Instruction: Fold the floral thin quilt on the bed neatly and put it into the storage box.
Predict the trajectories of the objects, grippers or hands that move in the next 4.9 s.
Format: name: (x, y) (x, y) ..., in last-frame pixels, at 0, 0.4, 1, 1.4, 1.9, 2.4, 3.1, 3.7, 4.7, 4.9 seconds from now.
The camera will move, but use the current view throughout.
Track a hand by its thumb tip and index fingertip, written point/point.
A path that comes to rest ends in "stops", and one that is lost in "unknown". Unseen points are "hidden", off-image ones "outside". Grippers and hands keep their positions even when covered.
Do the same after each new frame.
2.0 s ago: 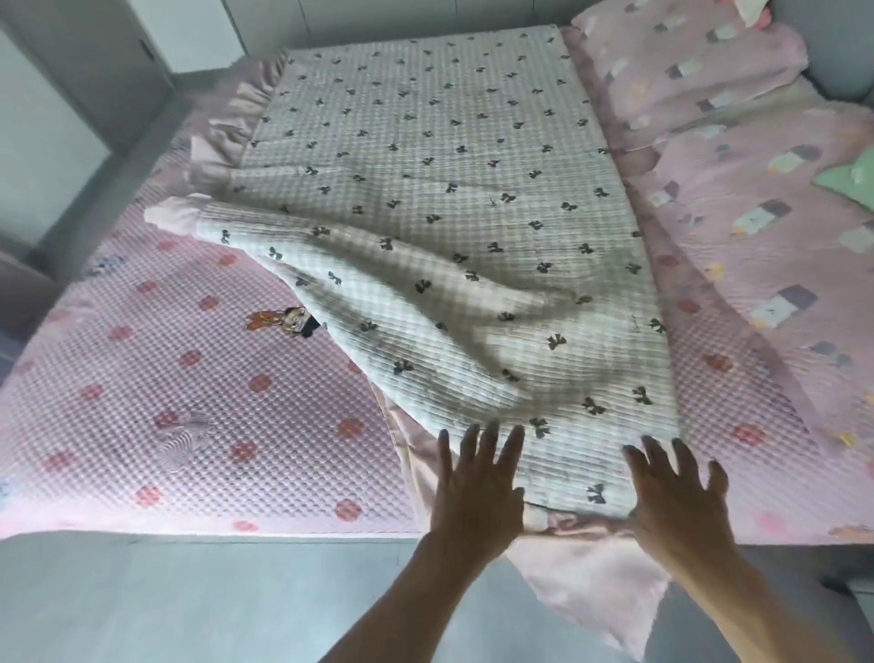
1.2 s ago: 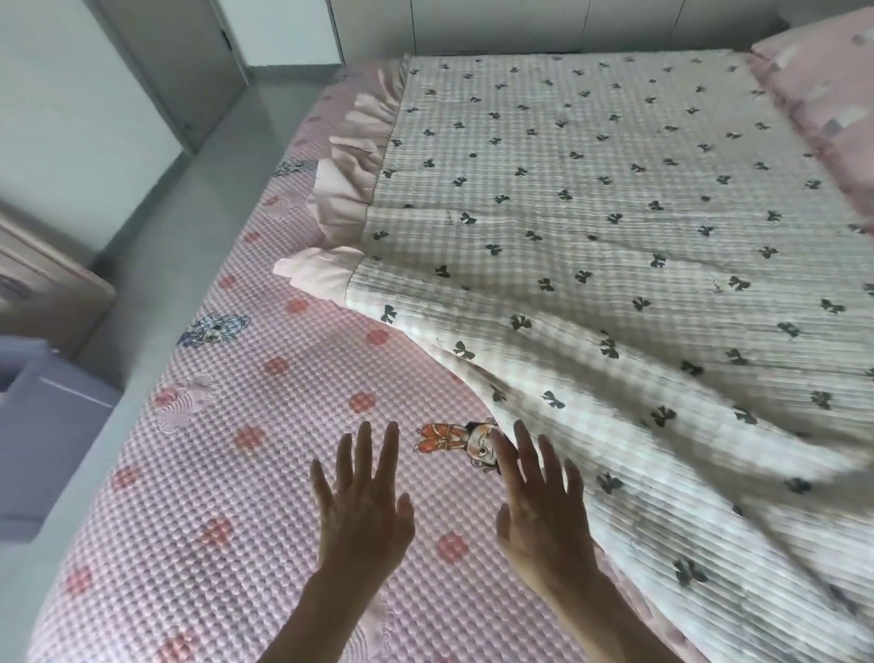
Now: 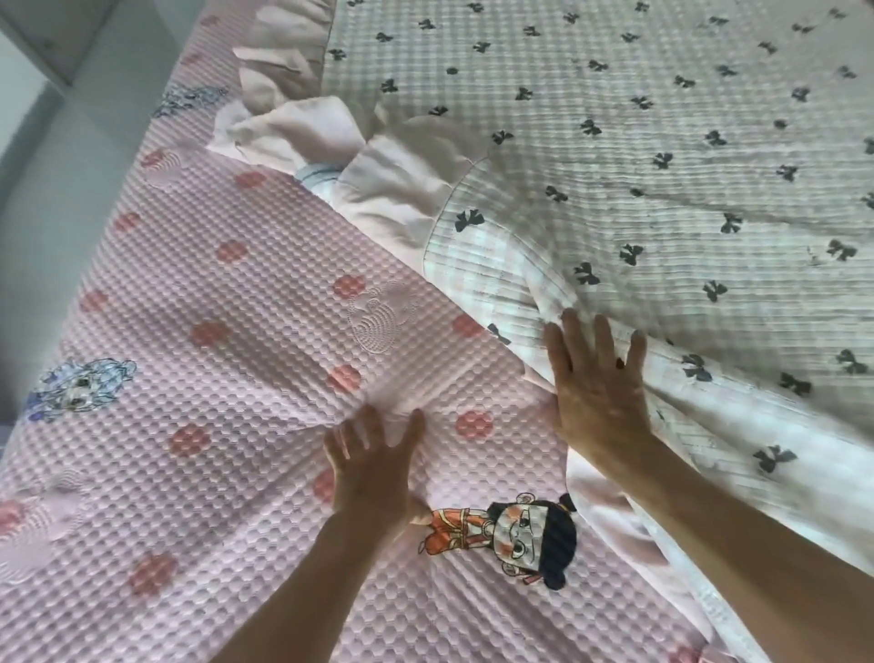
white checked quilt with bow print and pink ruffle: (615, 219) (619, 220) (659, 264) (675, 271) (674, 275) (652, 317) (593, 234) (634, 170) (633, 207) (650, 205)
left hand: (433, 501)/(417, 395) (432, 504)/(415, 397) (494, 504)/(484, 455) (616, 410)/(624, 427) (625, 416)/(622, 446) (544, 582)/(559, 617) (404, 475)/(380, 366) (400, 459)/(376, 355) (406, 462)/(379, 350) (407, 460)/(377, 354)
right hand: (556, 392)/(571, 332) (595, 334)/(586, 335) (650, 462)/(653, 415) (705, 445)/(698, 440) (726, 437)/(718, 432) (614, 554)/(603, 518) (468, 382)/(470, 331) (595, 253)/(609, 211) (612, 296)/(607, 279) (603, 308)/(593, 299)

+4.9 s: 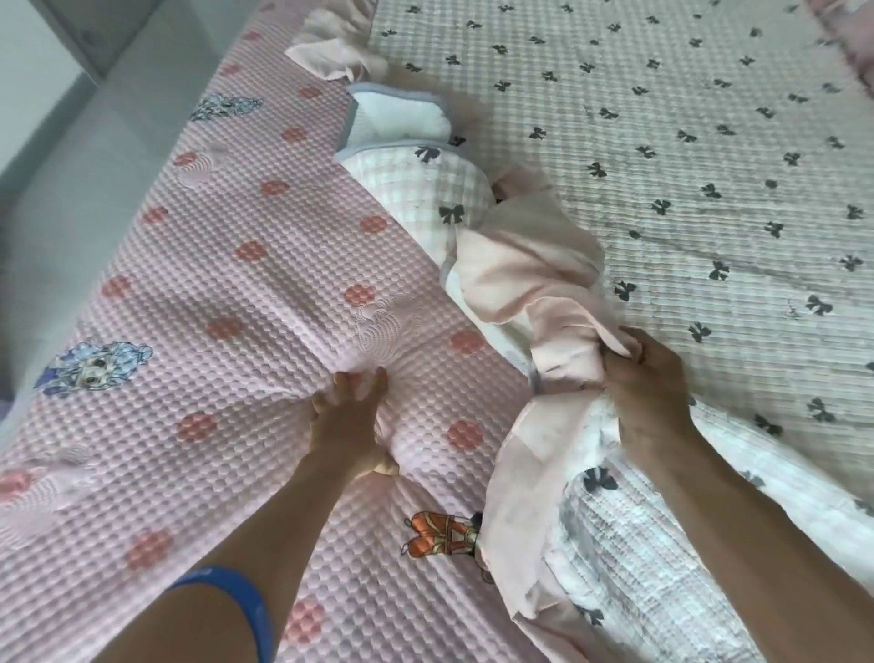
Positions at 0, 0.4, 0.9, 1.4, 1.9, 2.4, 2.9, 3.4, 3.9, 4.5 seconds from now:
white checked quilt with bow print and pink ruffle: (649, 246) (585, 311) (539, 299) (640, 288) (643, 294) (695, 254) (666, 259) (699, 293) (624, 552) outside
left hand: (399, 468)/(380, 364) (339, 483)/(346, 471) (280, 595)/(295, 522) (428, 529)/(417, 490) (462, 483)/(472, 474) (598, 280)/(554, 277) (515, 323)/(505, 304) (458, 359)/(474, 403) outside outside
right hand: (595, 340)/(587, 331) (395, 573)/(364, 557) (565, 513)/(545, 497) (492, 568)/(489, 492) (627, 453)/(612, 435) (669, 435)/(658, 394) (628, 429)/(634, 377) (669, 466)/(654, 410) outside outside

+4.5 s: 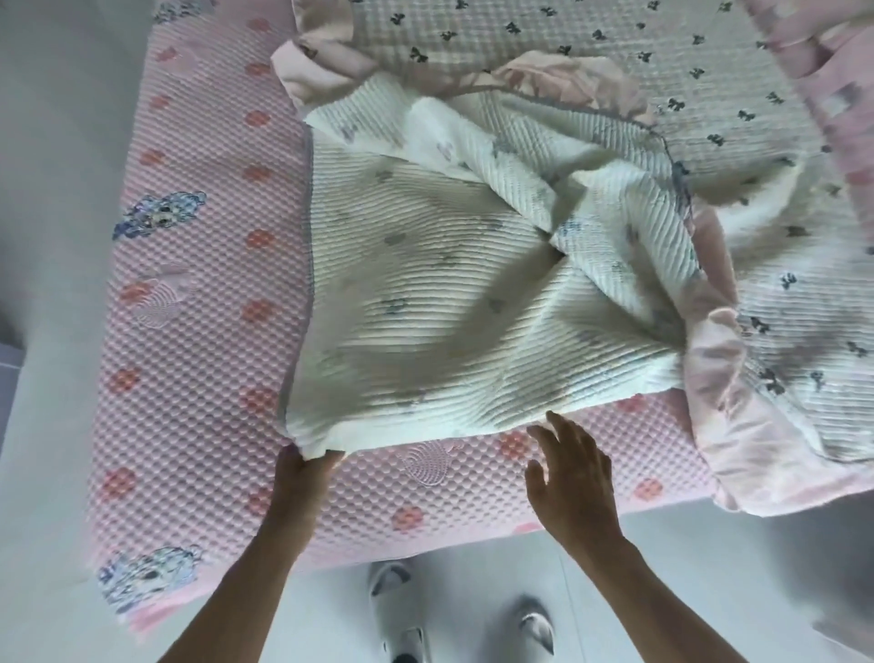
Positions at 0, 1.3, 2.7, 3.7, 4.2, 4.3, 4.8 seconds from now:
white checked quilt with bow print and pink ruffle: (560, 191) (534, 269) (554, 280) (571, 226) (578, 226) (590, 222) (571, 249)
left hand: (357, 460)/(353, 434) (325, 632)/(355, 592) outside/(488, 659) (606, 424)/(605, 385) (555, 331)/(559, 327) (497, 288)/(504, 294) (523, 489)/(496, 416)
right hand: (538, 468)/(538, 435) (468, 478)/(439, 461) (651, 546)/(641, 533) (717, 378)/(726, 353) (652, 329)/(662, 322) (619, 393)/(616, 403) (554, 489)/(540, 461)

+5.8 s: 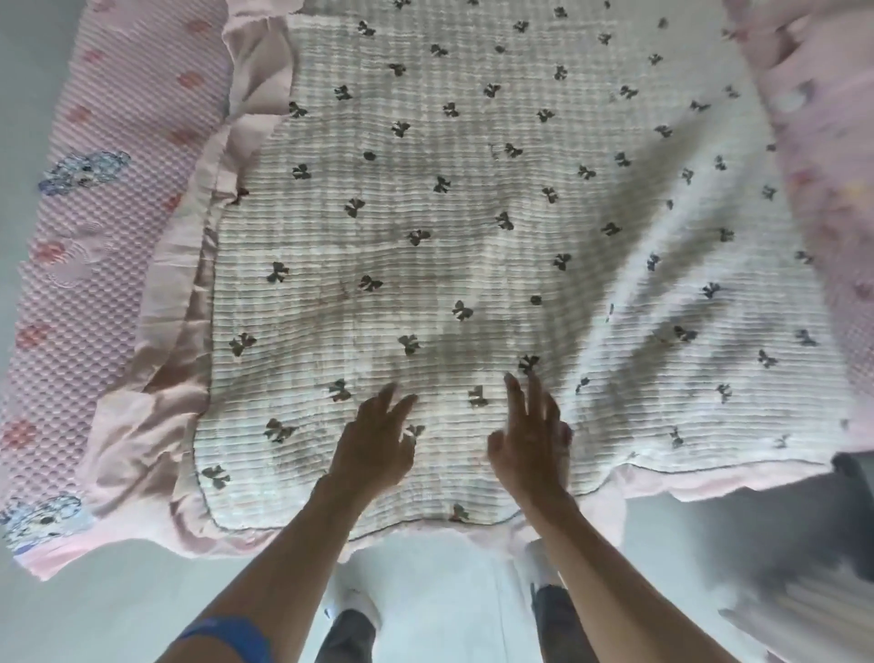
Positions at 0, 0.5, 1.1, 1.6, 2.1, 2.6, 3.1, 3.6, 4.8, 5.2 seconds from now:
white checked quilt with bow print and pink ruffle: (492, 232) (492, 232) (613, 247) (665, 251) (604, 233) (477, 201) (533, 132) stops
left hand: (411, 446)/(417, 399) (700, 454)/(698, 420) (819, 472)/(813, 473) (701, 457)/(701, 402) (567, 457)/(567, 418) (252, 492)/(234, 452) (72, 251)/outside unknown
right hand: (507, 461)/(506, 404) (782, 460)/(777, 440) outside (797, 465)/(792, 402) (633, 407)/(625, 361) (382, 504)/(360, 456) (364, 247)/(419, 34) unknown

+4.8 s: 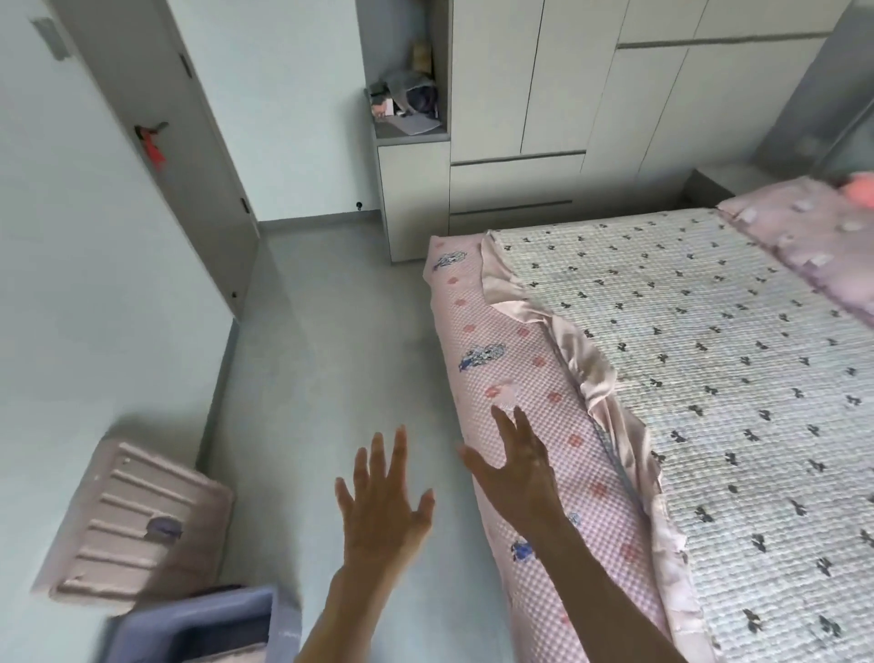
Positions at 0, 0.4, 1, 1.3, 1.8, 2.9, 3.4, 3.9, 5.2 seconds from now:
white checked quilt with bow print and pink ruffle: (710, 369) (710, 369) (710, 369) (710, 369) (674, 350) (678, 371) stops
left hand: (435, 470)/(398, 415) (472, 356)/(469, 311) (548, 345)/(560, 341) (604, 383)/(617, 376) (544, 375)/(543, 378) (452, 138)/(460, 119) (472, 124)/(478, 96) (515, 107)/(529, 91) (706, 205)/(717, 206)
right hand: (462, 436)/(495, 396) (494, 361)/(535, 362) (575, 346)/(591, 366) (616, 417)/(647, 401) (577, 425)/(583, 428) (474, 146)/(494, 142) (484, 131)/(510, 123) (524, 103)/(548, 95) (691, 197)/(707, 203)

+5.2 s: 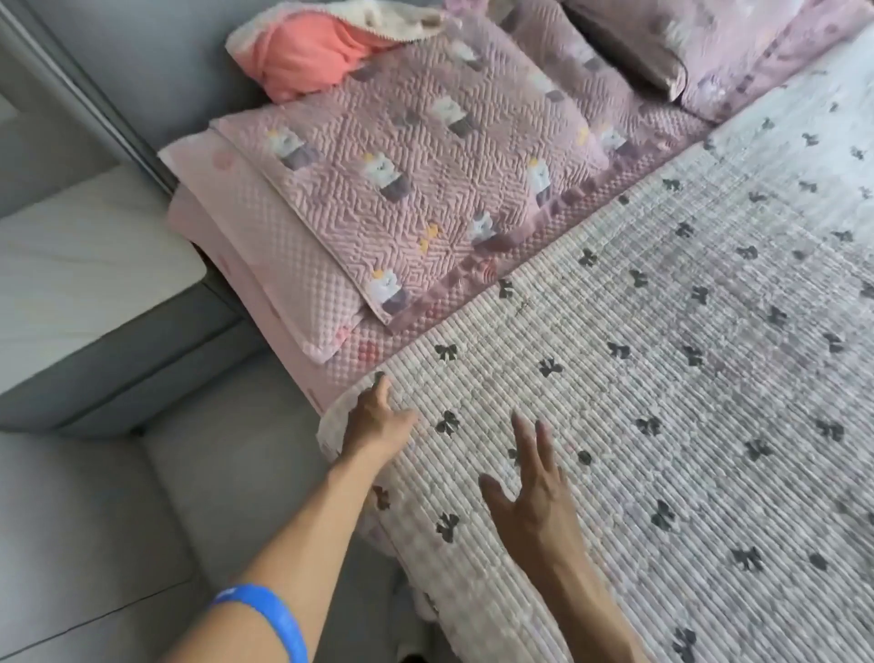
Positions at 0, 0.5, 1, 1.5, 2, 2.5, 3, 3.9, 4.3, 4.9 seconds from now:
white checked quilt with bow print and pink ruffle: (683, 396) (652, 408) (780, 466) (865, 589) (863, 627) (871, 639) outside stops
left hand: (405, 401)/(377, 367) (391, 412)/(384, 418) outside outside outside outside unknown
right hand: (480, 469)/(514, 410) (469, 422)/(485, 409) (748, 519)/(724, 536) outside outside outside unknown

